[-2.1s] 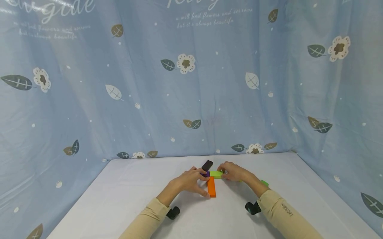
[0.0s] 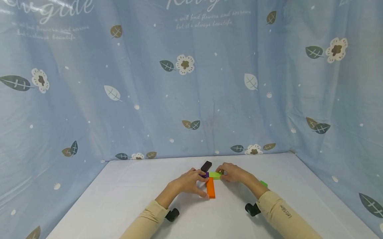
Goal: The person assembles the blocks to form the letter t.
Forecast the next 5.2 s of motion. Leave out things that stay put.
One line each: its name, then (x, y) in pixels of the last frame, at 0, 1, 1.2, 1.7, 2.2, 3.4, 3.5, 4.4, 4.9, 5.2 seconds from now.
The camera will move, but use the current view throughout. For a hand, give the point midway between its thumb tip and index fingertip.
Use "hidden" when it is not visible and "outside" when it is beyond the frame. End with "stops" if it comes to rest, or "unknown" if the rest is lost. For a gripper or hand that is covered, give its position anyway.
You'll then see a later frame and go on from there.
right hand: (218, 178) (214, 169) (213, 167) (209, 166) (205, 166) stops

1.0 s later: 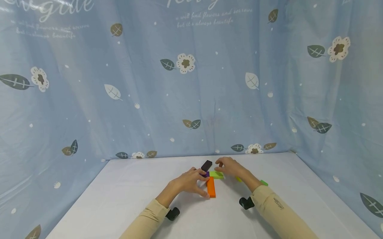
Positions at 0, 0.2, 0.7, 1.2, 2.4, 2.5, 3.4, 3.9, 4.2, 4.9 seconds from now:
right hand: (215, 169) (213, 167) (210, 165) stops

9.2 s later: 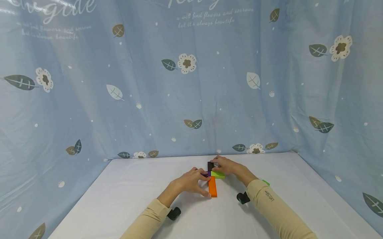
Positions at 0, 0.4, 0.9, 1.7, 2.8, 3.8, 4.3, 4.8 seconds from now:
right hand: (210, 168) (210, 168) (210, 168) (210, 168) (213, 166) (227, 172) (234, 174) (239, 176)

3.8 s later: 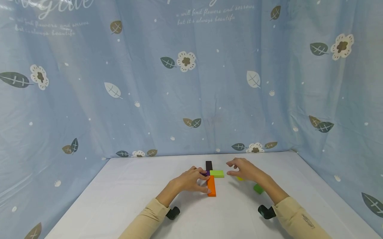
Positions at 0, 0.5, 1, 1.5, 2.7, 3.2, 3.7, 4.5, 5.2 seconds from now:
small yellow block: (240, 178) (240, 178) (240, 178) (241, 176) (241, 175) (240, 175) (238, 174) (233, 178) (228, 185)
right hand: (226, 171) (233, 173) (239, 176) (242, 178) (242, 179) (241, 179) (239, 178) (234, 183) (228, 190)

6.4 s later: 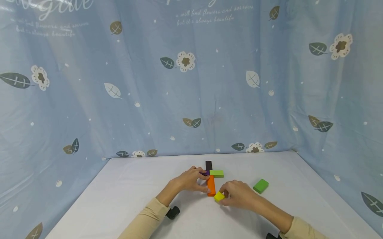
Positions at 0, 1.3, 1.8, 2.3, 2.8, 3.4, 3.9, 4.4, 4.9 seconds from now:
right hand: (219, 202) (216, 205) (216, 205) (215, 204) (215, 205) (216, 205) (220, 204) (226, 202) (234, 196)

